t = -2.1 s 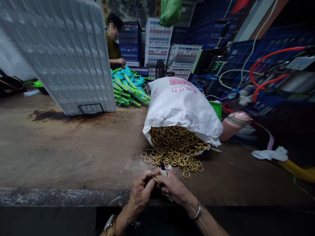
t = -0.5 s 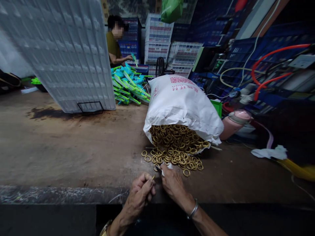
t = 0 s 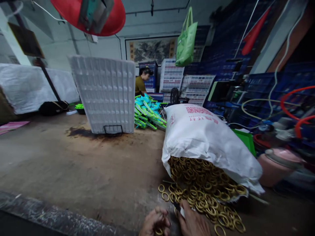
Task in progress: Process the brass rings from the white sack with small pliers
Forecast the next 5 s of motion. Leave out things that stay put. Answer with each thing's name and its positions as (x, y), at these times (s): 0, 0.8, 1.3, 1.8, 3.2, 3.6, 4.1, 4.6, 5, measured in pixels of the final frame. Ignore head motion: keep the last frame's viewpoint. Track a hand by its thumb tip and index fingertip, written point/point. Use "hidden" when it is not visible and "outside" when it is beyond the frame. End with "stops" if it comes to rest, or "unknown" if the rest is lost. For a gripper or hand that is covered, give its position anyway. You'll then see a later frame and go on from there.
small cutting tool with white handle: (180, 209) (185, 217) (189, 224) (190, 221) outside (216, 232) (191, 222) (189, 223) (182, 232)
bunch of brass rings: (159, 231) outside outside outside outside outside (165, 233) hidden hidden
brass ring: (176, 217) (174, 223) (176, 227) (177, 227) hidden hidden hidden hidden hidden
brass ring: (220, 231) (220, 231) (220, 231) (220, 231) hidden hidden (177, 224) (178, 230) (175, 230)
left hand: (162, 213)/(165, 214) (174, 217)/(172, 228) (179, 226)/(177, 234) (180, 227)/(178, 235) (177, 227)/(176, 231) (180, 227)/(179, 234) (181, 225)/outside (178, 227)/outside (177, 225)/(175, 233)
right hand: (183, 212)/(180, 210) (176, 214)/(178, 224) (177, 222)/(179, 228) (180, 217)/(181, 228) outside/(224, 230) (215, 234)/(215, 231) (181, 222)/(182, 226) (180, 219)/(182, 228) outside/(177, 235)

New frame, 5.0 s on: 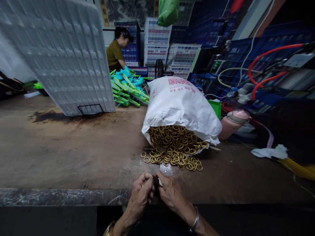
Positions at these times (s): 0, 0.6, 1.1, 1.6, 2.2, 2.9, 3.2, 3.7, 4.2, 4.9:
small cutting tool with white handle: (158, 180) (159, 172) (152, 165) (165, 168) (161, 171) (155, 177) (154, 178) (146, 163) (148, 163) (137, 162)
bunch of brass rings: hidden hidden (141, 196) hidden hidden hidden hidden (136, 192) (132, 187) (120, 185)
brass ring: hidden hidden hidden (154, 170) (152, 174) (149, 176) (148, 177) hidden hidden hidden
brass ring: (147, 160) (147, 160) (147, 160) (147, 160) (147, 160) (147, 160) (147, 160) (147, 160) (147, 160) (146, 167)
left hand: (153, 177)/(152, 182) (152, 183)/(152, 189) (146, 179)/(148, 177) (147, 168)/(147, 169) (153, 174)/(151, 181) (150, 175)/(148, 181) (149, 178)/(146, 185) (139, 172)/(142, 180) (135, 172)/(139, 172) (126, 170)/(127, 168)
right hand: (161, 186)/(155, 183) (164, 175)/(159, 171) (160, 167)/(154, 164) (155, 167)/(156, 173) (153, 171)/(155, 175) (160, 184)/(152, 180) (160, 183)/(151, 181) (151, 166)/(149, 160) (153, 166)/(149, 163) (140, 165)/(138, 161)

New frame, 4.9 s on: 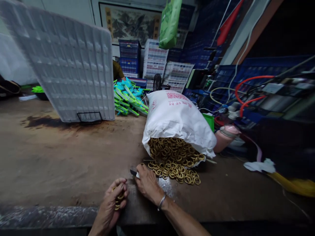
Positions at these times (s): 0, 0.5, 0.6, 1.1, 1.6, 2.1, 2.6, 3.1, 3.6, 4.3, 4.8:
small cutting tool with white handle: (136, 174) (154, 177) (156, 179) (161, 185) (161, 192) (155, 193) (151, 178) (162, 182) (161, 182) (161, 187) (154, 194)
bunch of brass rings: (119, 200) (134, 193) (136, 195) (142, 198) (142, 198) (141, 197) (141, 209) (140, 201) (140, 194) stops
brass ring: (145, 181) (145, 187) (146, 189) (152, 193) (153, 190) (150, 192) hidden hidden hidden hidden hidden
brass ring: hidden hidden hidden hidden hidden hidden hidden (153, 185) (151, 188) (151, 188) (149, 191)
left hand: (125, 183)/(126, 181) (143, 188)/(146, 185) (146, 189)/(148, 191) (154, 192)/(153, 198) (152, 189)/(150, 196) (151, 192)/(149, 200) (146, 189)/(147, 191) (145, 182)/(145, 186) (151, 187)/(150, 196) stops
right hand: (139, 177)/(137, 173) (145, 183)/(147, 184) (148, 180)/(148, 187) (153, 186)/(154, 194) (157, 192)/(154, 195) (162, 197)/(153, 190) (159, 181)/(153, 177) (154, 184)/(156, 188) (153, 183)/(154, 189) (155, 184)/(154, 191) (160, 200)/(151, 194)

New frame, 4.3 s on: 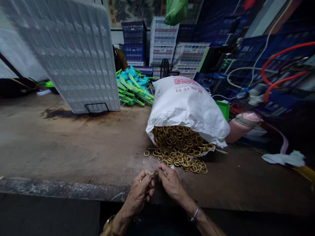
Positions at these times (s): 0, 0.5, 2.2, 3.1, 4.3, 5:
small cutting tool with white handle: (164, 173) (157, 179) (169, 167) (168, 166) (166, 170) (161, 171)
brass ring: hidden hidden (162, 170) (159, 172) (157, 172) (155, 175)
right hand: (159, 170)/(157, 176) (164, 184)/(155, 179) (169, 169)/(166, 167) (161, 165)/(161, 171) (161, 169)/(159, 172) (168, 176)/(161, 172)

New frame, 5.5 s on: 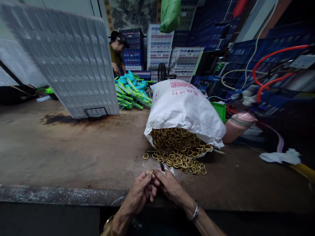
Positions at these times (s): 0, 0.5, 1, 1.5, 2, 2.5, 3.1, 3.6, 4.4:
small cutting tool with white handle: (163, 170) (163, 171) (162, 175) (161, 174) (162, 175) (156, 175) (144, 158) (154, 166) (163, 172)
brass ring: (153, 173) (154, 176) (151, 180) (151, 183) (153, 176) (151, 179) (137, 187) hidden hidden
brass ring: (146, 157) (146, 157) (146, 157) (146, 157) (146, 157) (146, 157) (146, 163) (147, 169) (153, 178)
left hand: (152, 174)/(155, 178) (154, 177)/(157, 180) (151, 173)/(151, 176) (154, 176)/(151, 181) (152, 175)/(152, 180) (152, 178)/(151, 183) (140, 177)/(141, 176) (145, 176)/(144, 175) (155, 178)/(157, 183)
right hand: (155, 170)/(154, 179) (156, 172)/(155, 180) (155, 174)/(156, 176) (154, 172)/(156, 177) (159, 175)/(156, 177) (162, 180)/(156, 176) (147, 161)/(147, 156) (149, 167)/(150, 168) (154, 172)/(156, 179)

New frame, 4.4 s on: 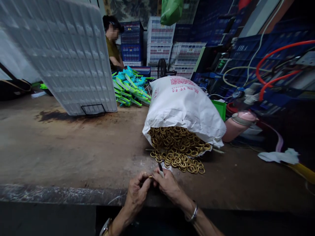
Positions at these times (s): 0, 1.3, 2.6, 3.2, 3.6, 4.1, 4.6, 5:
small cutting tool with white handle: (161, 171) (156, 175) (162, 168) (160, 168) (156, 171) (157, 167) (153, 177) (152, 175)
left hand: (153, 178)/(154, 183) (150, 180)/(150, 185) (146, 171)/(148, 169) (147, 170)/(148, 175) (147, 175)/(149, 178) (148, 173)/(147, 178) stops
right hand: (152, 172)/(153, 178) (162, 180)/(156, 176) (152, 169)/(153, 171) (150, 169)/(151, 171) (148, 169)/(149, 174) (150, 168)/(150, 174) (158, 182)/(150, 178) (158, 181)/(152, 177)

